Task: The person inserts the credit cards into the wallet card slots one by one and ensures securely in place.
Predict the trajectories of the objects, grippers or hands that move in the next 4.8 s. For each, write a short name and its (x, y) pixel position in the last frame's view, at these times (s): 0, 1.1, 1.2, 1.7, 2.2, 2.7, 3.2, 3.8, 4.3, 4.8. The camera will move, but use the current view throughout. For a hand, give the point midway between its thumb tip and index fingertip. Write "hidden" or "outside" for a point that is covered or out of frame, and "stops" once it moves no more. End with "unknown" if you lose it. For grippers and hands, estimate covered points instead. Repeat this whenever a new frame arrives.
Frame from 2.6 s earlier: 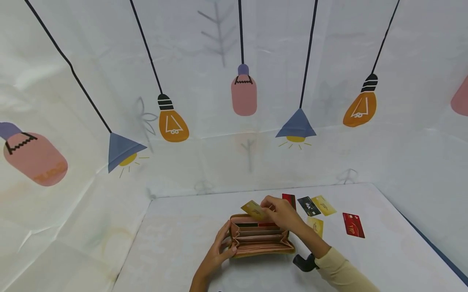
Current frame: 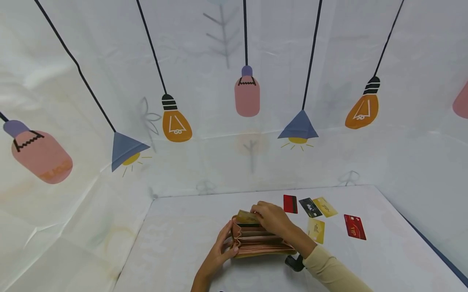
right hand: (253, 218) (250, 220) (250, 220) (251, 220) (249, 221) (249, 224) (245, 225) stops

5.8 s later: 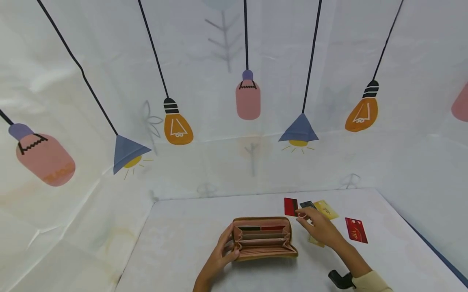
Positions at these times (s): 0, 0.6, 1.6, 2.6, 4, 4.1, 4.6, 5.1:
gold credit card: (316, 238) (316, 236) (318, 238) (320, 235) (268, 217) (268, 217) (269, 219) (272, 221)
right hand: (298, 219) (310, 232) (311, 235) (323, 236) (273, 217) (273, 219) (274, 220) (278, 222)

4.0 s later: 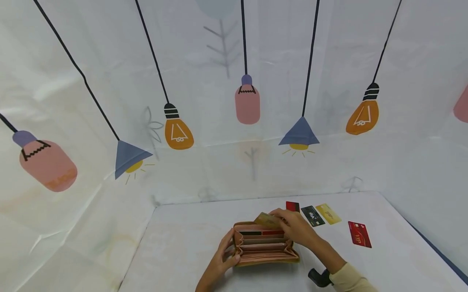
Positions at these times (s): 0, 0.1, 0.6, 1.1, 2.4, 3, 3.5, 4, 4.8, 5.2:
right hand: (274, 221) (274, 223) (275, 224) (279, 226) (278, 229) (278, 233) (278, 235) (279, 238) (278, 239) (283, 236)

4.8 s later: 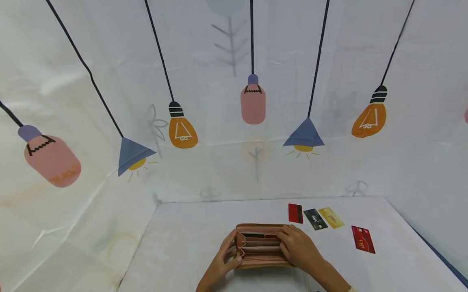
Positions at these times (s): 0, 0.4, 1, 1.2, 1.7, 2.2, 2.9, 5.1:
right hand: (280, 241) (285, 238) (352, 232) (373, 238) (379, 254) (376, 253) (374, 253) (373, 233)

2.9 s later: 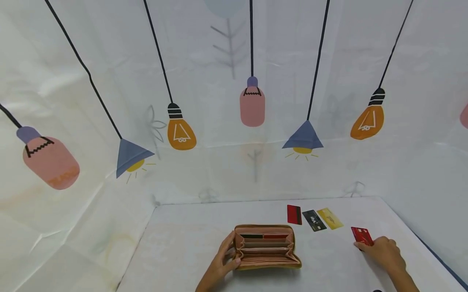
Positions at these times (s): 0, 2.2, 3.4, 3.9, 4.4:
red VIP credit card: (363, 238) (358, 235) (332, 228) (308, 232) (278, 236)
right hand: (372, 254) (372, 234) (338, 226) (312, 229) (285, 237)

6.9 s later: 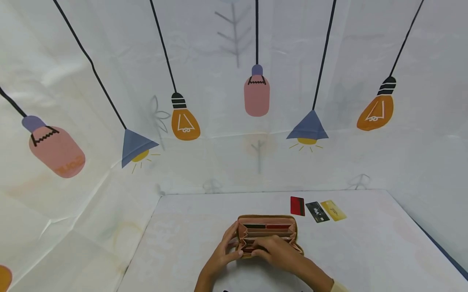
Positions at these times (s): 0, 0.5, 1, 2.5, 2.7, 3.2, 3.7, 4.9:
right hand: (252, 257) (253, 259) (253, 258) (251, 258) (251, 258) (254, 257) (284, 231) (344, 213)

